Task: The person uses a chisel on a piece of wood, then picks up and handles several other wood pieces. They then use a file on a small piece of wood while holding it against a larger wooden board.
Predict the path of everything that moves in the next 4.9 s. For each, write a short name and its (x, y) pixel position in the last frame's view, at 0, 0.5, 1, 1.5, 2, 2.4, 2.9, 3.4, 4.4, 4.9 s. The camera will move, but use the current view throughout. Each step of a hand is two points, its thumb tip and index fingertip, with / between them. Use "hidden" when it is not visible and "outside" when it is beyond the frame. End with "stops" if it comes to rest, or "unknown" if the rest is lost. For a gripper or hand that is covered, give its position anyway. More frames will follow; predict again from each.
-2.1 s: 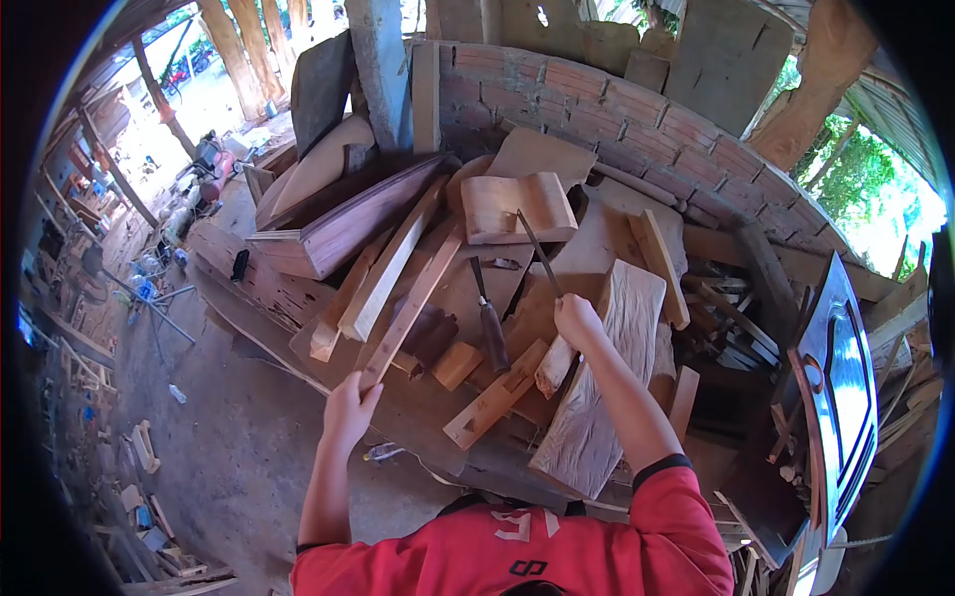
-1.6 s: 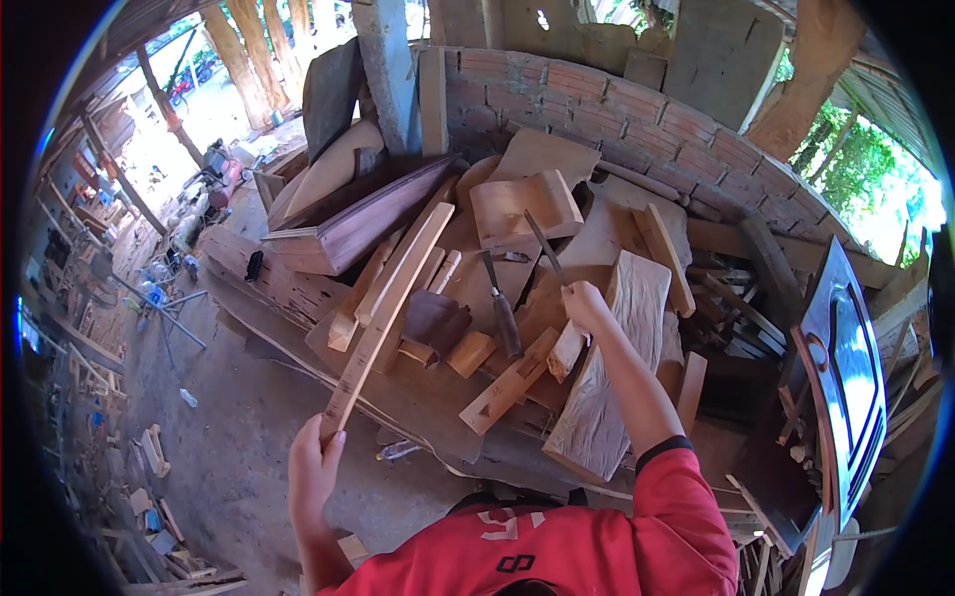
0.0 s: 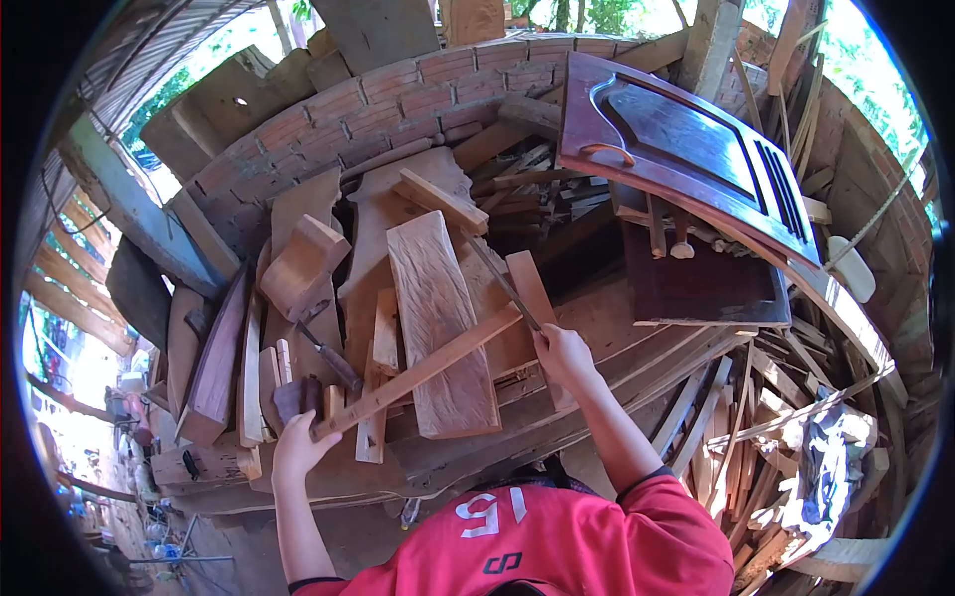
long narrow wooden strip: (418, 374) (408, 375) (404, 375) (396, 383) stops
long metal file: (504, 285) (514, 285) (502, 261) (468, 260) (461, 263) (461, 260) (463, 265) (501, 301) (458, 260) (520, 318)
left hand: (336, 438)/(311, 412) (504, 332)/(489, 300) (485, 331)/(470, 294) (480, 314)/(468, 293) (480, 314)/(469, 295) (480, 315)/(469, 297) (481, 314)/(468, 294) stops
right hand: (537, 333)/(545, 341) (544, 331)/(551, 339) (542, 319)/(550, 330) (508, 306)/(518, 313) (508, 308)/(516, 311) (504, 313)/(511, 312) (511, 317)/(518, 316) (548, 352)/(555, 353) (504, 306)/(509, 308) (566, 378)/(573, 378)

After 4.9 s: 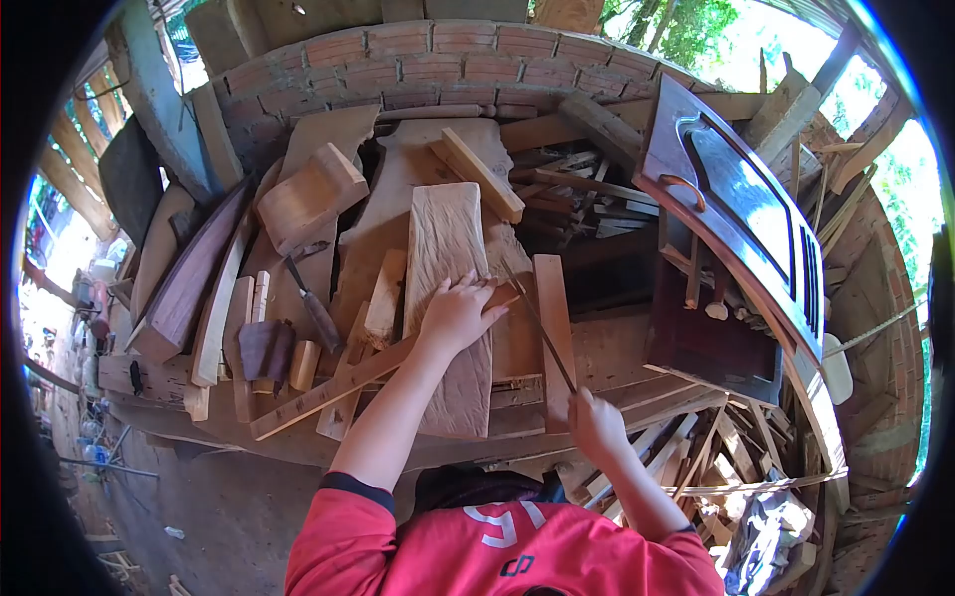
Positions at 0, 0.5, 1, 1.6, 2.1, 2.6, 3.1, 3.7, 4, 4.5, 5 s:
long metal file: (540, 328) (526, 300) (509, 276) (550, 335) (493, 246) (541, 324) (494, 245) (508, 271) (490, 244) (538, 318) (507, 269)
right hand: (570, 405)/(577, 406) (552, 364)/(558, 365) (547, 343)/(553, 344) (586, 409)/(594, 411) (527, 312)/(534, 316) (572, 401)/(581, 403) (526, 309)/(534, 313) (548, 339)/(556, 342) (526, 309)/(533, 312) (575, 394)/(581, 397) (544, 339)/(550, 338)

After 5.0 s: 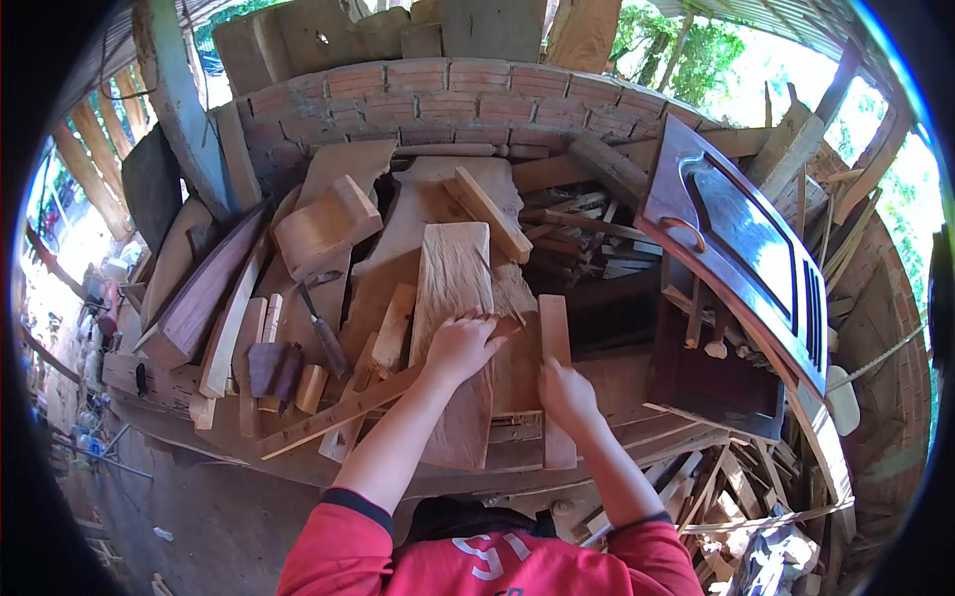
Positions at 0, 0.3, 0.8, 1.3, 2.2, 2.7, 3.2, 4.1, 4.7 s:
long metal file: (512, 308) (549, 372) (492, 278) (547, 364) (550, 370) (494, 281) (543, 363) (551, 372) (494, 278)
right hand: (544, 376)/(550, 375) (581, 449)/(589, 448) (527, 341)/(532, 344) (581, 440)/(589, 442) (583, 444)/(591, 446) (529, 344)/(535, 346) (576, 440)/(584, 441) (585, 450)/(593, 451) (528, 341)/(534, 344)

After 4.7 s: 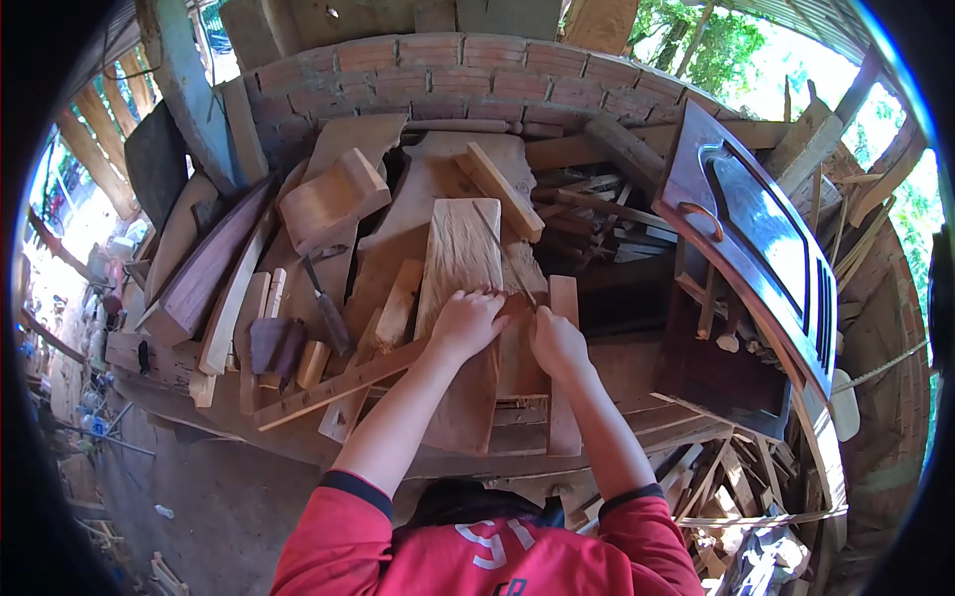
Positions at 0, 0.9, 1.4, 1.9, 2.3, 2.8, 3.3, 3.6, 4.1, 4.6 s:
long metal file: (504, 256) (504, 258) (561, 361) (509, 265) (559, 354) (506, 260) (562, 359) (535, 309) (537, 317) (532, 305)
right hand: (537, 323)/(543, 326) (536, 322)/(543, 326) (589, 441)/(598, 443) (541, 328)/(548, 333) (590, 433)/(597, 434) (538, 324)/(545, 328) (589, 440)/(598, 441) (563, 373)/(571, 375) (561, 382)/(570, 384) (557, 362)/(564, 364)

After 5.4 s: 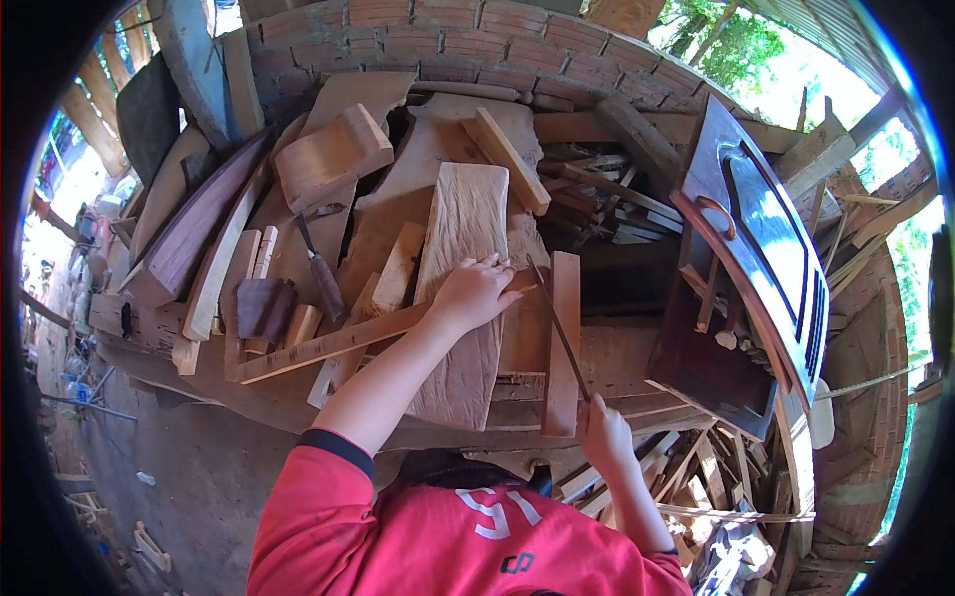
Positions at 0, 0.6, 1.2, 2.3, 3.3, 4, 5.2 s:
long metal file: (558, 328) (530, 260) (525, 250) (516, 233) (510, 221) (533, 266) (507, 205)
left hand: (518, 292)/(510, 268) (515, 294)/(507, 268) (514, 293)/(507, 268) (513, 295)/(507, 270) (510, 292)/(507, 265) (512, 289)/(505, 264) (508, 278)/(498, 247)
right hand: (583, 411)/(591, 414) (554, 334)/(561, 335) (552, 322)/(559, 326) (540, 296)/(546, 299) (537, 287)/(542, 290) (566, 340)/(570, 344) (537, 277)/(545, 288)

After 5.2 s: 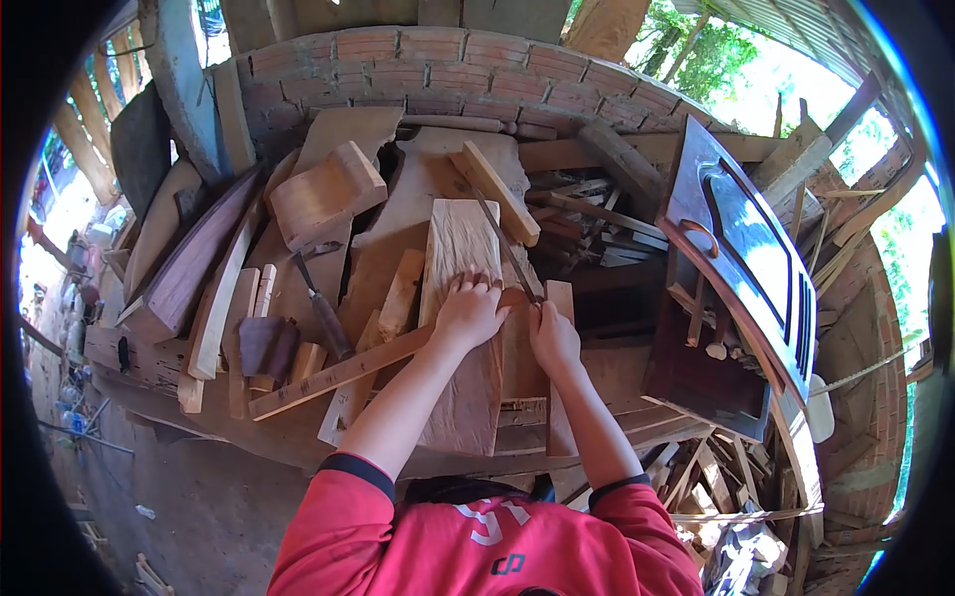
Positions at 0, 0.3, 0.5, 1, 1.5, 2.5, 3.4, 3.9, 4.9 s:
long metal file: (501, 240) (501, 241) (518, 271) (540, 308) (514, 268) (519, 277) (501, 248) (557, 333) (560, 336)
right hand: (534, 308)/(541, 317) (536, 311)/(542, 319) (548, 329)/(553, 333) (577, 373)/(583, 375) (548, 335)/(554, 337) (552, 339)/(556, 343) (533, 297)/(534, 305) (599, 400)/(606, 403) (601, 402)/(609, 404)

